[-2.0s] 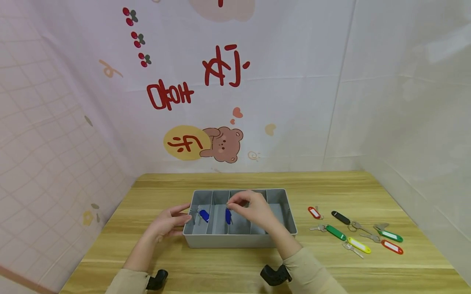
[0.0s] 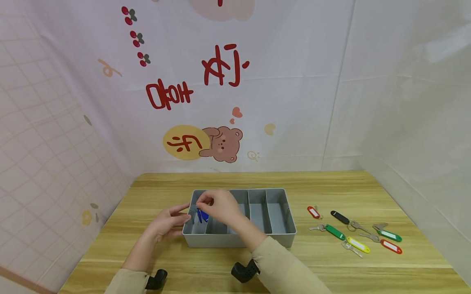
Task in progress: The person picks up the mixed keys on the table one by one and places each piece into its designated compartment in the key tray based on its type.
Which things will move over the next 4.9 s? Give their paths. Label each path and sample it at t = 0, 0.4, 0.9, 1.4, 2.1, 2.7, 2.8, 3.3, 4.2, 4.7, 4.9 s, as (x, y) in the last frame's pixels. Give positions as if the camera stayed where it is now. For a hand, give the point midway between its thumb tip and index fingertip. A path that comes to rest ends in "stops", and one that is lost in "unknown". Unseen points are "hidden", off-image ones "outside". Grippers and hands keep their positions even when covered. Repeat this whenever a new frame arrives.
right hand: (197, 207) (197, 207) (198, 206) (200, 204) (204, 203) (209, 202) (210, 203) (214, 204) (239, 200) (254, 201) (259, 201)

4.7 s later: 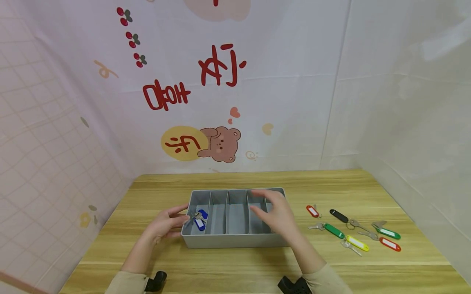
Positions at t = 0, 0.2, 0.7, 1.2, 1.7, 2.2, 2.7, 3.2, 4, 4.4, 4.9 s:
right hand: (252, 201) (257, 201) (271, 200) (288, 202) (301, 206) (312, 212) (321, 215) (324, 219) (325, 224) stops

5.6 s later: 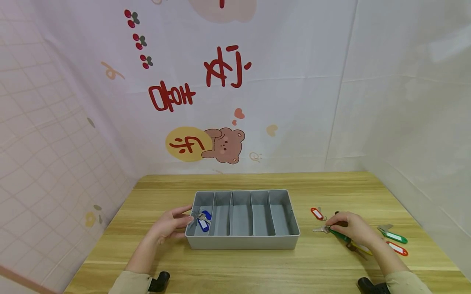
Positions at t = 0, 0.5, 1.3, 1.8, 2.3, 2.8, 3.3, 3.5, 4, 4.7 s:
key with green tag: (338, 234) (338, 233) (336, 228) (330, 221) (326, 216) (322, 212) (313, 208) (307, 204) (294, 200) (279, 198)
right hand: (329, 229) (331, 229) (333, 219) (332, 213) (330, 208) (326, 205) (318, 200) (312, 198) (297, 192) (280, 189)

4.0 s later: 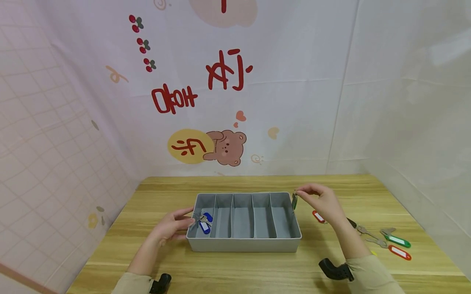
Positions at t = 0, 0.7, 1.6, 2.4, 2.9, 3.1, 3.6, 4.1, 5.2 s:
key with green tag: (294, 201) (279, 200) (261, 201) (240, 204) (231, 205) (228, 206) (223, 207) (223, 207) (224, 216)
right hand: (298, 194) (280, 191) (259, 191) (238, 195) (229, 196) (227, 196) (221, 196) stops

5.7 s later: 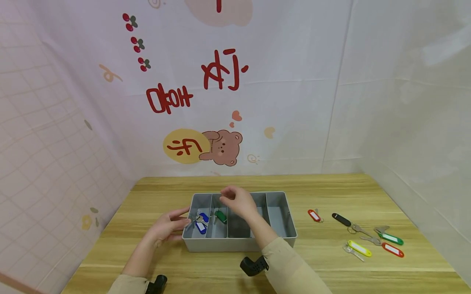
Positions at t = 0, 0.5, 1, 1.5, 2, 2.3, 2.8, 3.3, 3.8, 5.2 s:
right hand: (221, 198) (224, 199) (230, 199) (244, 201) (258, 201) (266, 202) (281, 203) (295, 208) (312, 211) (361, 216)

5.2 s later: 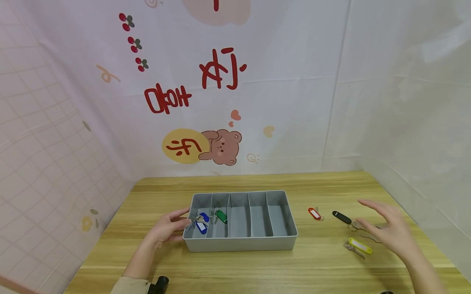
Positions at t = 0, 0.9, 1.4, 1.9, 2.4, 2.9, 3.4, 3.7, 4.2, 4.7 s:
right hand: (362, 214) (387, 221) (387, 227) (386, 230) (385, 231) (385, 232) (383, 233) (383, 234) (387, 231) (392, 225)

